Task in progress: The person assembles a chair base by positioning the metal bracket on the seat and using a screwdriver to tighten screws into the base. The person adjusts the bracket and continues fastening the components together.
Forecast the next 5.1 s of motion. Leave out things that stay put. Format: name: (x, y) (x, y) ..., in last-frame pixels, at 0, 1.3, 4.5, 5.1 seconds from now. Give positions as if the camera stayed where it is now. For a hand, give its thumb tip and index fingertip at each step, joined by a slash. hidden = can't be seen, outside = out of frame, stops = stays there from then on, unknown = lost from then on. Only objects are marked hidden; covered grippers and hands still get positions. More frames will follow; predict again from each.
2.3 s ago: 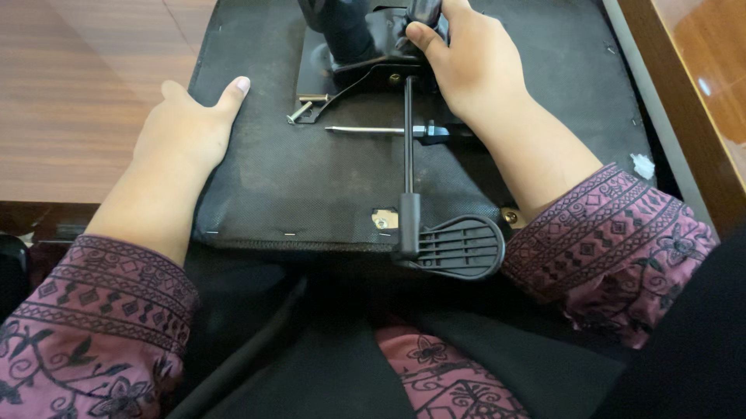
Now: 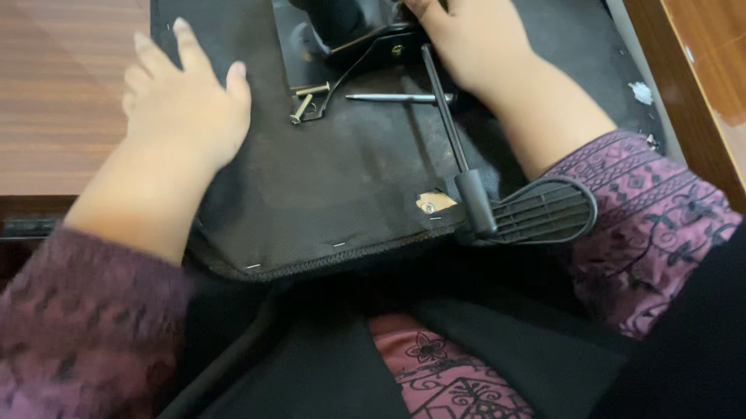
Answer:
black chair seat: (390, 81) (383, 73) (342, 113) (340, 94)
black metal bracket with column and lever: (356, 26) (352, 19) (341, 83) (341, 83)
left hand: (238, 71)/(172, 23) outside/(120, 22) (160, 83)/(83, 74) (182, 127)/(84, 130)
right hand: outside outside/(401, 4) (395, 142)/(384, 92) (442, 120)/(420, 71)

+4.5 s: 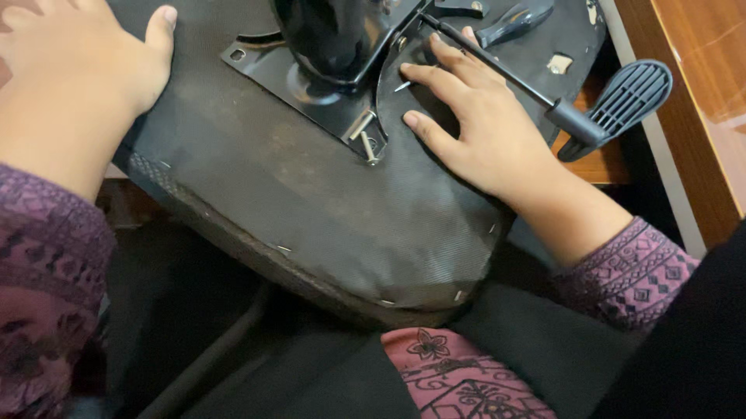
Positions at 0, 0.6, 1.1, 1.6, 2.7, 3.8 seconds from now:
black chair seat: (356, 81) (360, 60) (373, 65) (374, 68) (385, 51) (379, 58)
black-handled screwdriver: (480, 42) (480, 42) (480, 42) (480, 42) (529, 2) (529, 7)
left hand: (153, 16)/outside (178, 70)/(63, 56) (301, 200)/(266, 58) (346, 285)/(407, 159) (412, 271)/(449, 144) (358, 269)/(421, 158)
right hand: (411, 121)/(407, 66) (463, 105)/(447, 49) (492, 102)/(470, 44) (485, 90)/(464, 34) (488, 74)/(485, 63) (541, 31)/(521, 22)

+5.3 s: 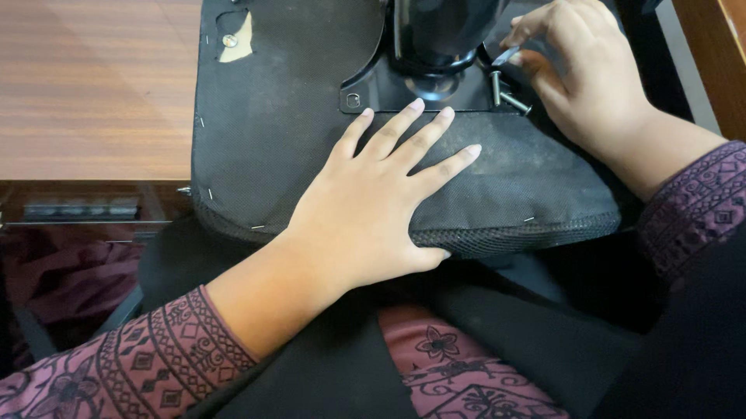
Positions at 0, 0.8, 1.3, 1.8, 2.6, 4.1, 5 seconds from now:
black chair seat: (408, 70) (424, 63) (443, 75) (453, 66) (437, 78) (441, 92) (441, 92)
black-handled screwdriver: (522, 44) (567, 53) (598, 61) (590, 55) (575, 65) (563, 61) (562, 60)
left hand: (441, 259)/(476, 147) (423, 277)/(481, 178) (354, 221)/(428, 161) (347, 230)/(429, 164) (388, 144)/(362, 77) (394, 146)/(371, 78) (395, 145)/(371, 77)
right hand: (525, 55)/(534, 50) (520, 93)/(523, 78) (522, 107)/(531, 85) (517, 117)/(525, 87) (493, 123)/(511, 63) (542, 63)/(551, 29) (540, 67)/(553, 32)

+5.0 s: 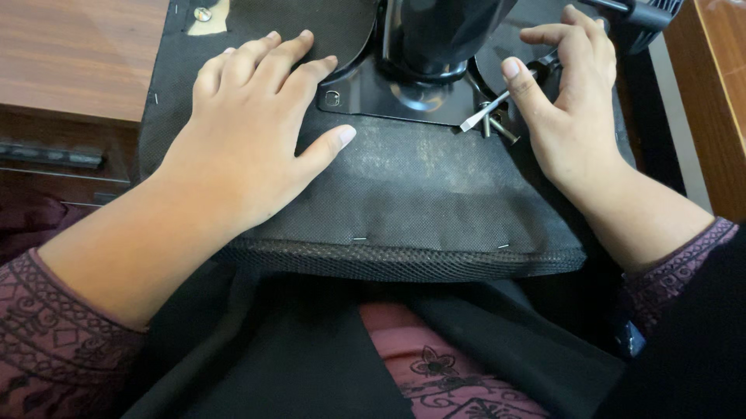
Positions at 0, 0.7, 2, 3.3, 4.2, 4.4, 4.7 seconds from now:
black metal bracket with column and lever: (425, 52) (425, 52) (425, 52) (425, 52) (425, 52) outside outside
black-handled screwdriver: (536, 70) (542, 67) (569, 26) outside (427, 3) (401, 29) (386, 27)
silver screw: (486, 120) (486, 120) (486, 120) (308, 77) (326, 85) (327, 71) (316, 64)
left hand: (342, 137)/(323, 58) (342, 137)/(323, 58) (377, 176)/(391, 154) (308, 75)/(315, 52) (333, 104)/(334, 75) (335, 78)/(328, 63) (313, 28)/(307, 62)
right hand: (513, 75)/(531, 39) (542, 56)/(541, 36) (564, 55)/(582, 26) outside (408, 28)/outside (384, 47)/(425, 18) (385, 59)/outside

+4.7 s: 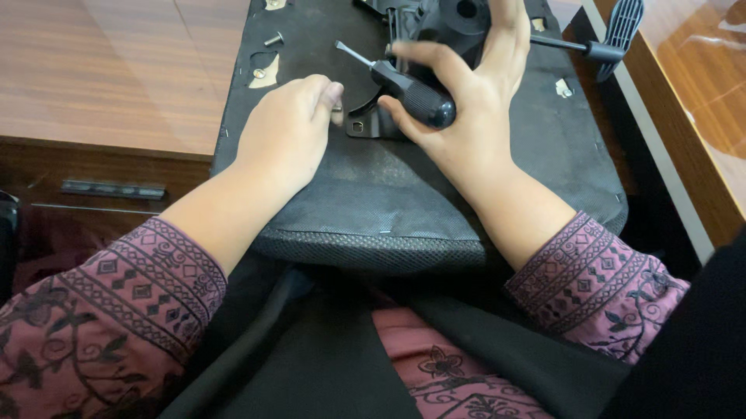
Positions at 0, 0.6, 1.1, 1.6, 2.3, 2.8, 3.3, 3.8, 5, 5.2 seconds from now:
black metal bracket with column and lever: (429, 58) (432, 52) (430, 61) (429, 69) (445, 72) (459, 70) (459, 65) stops
black-handled screwdriver: (394, 81) (396, 63) (372, 84) (348, 54) (340, 54) (374, 63) (362, 57) stops
silver screw: (338, 112) hidden hidden hidden hidden hidden hidden hidden (353, 115) (354, 117)
left hand: (339, 85)/(332, 110) (359, 102)/(333, 108) (395, 139)/(338, 120) (345, 96)/(329, 38) (285, 77)/(309, 60) (360, 88)/(350, 80) (357, 106)/(363, 106) (351, 115)/(346, 109) (359, 125)/(362, 110) (361, 126)/(364, 110)
right hand: (394, 105)/(410, 50) (392, 73)/outside (409, 48)/outside (398, 63)/outside (405, 54)/outside (411, 60)/outside (410, 59)/outside (419, 50)/(497, 2) (426, 51)/(479, 4) (425, 50)/(480, 2)

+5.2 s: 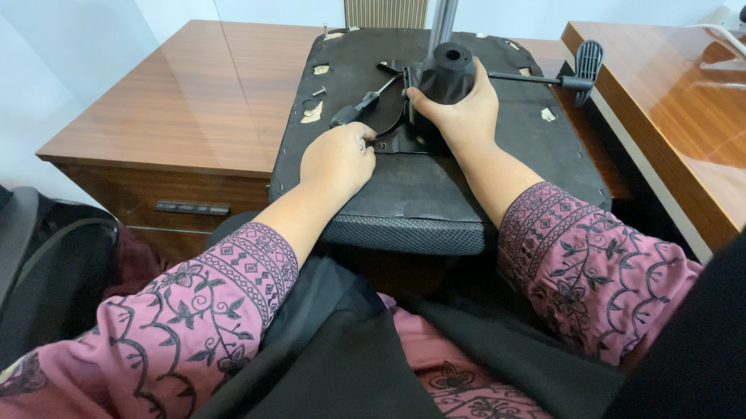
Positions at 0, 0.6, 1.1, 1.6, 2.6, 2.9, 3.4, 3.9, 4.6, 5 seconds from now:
silver screw: (365, 144) (355, 130) (358, 134) (373, 134) (382, 140) stops
left hand: (370, 149)/(372, 139) (361, 134)/(352, 116) (361, 136)/(361, 131) (379, 138)/(366, 131) (356, 137)/(352, 116) (355, 137)/(352, 118) (354, 135)/(351, 118) (366, 149)/(367, 137) (372, 154)/(370, 140) (345, 127)/(334, 104)
right hand: (411, 93)/(450, 60) (416, 89)/(476, 36) (404, 115)/(397, 111) (376, 146)/(372, 122) (384, 136)/(394, 127) (383, 139)/(394, 131) (380, 141)/(391, 137) (381, 142)/(392, 134) (381, 140)/(393, 135) (385, 137)/(390, 132)

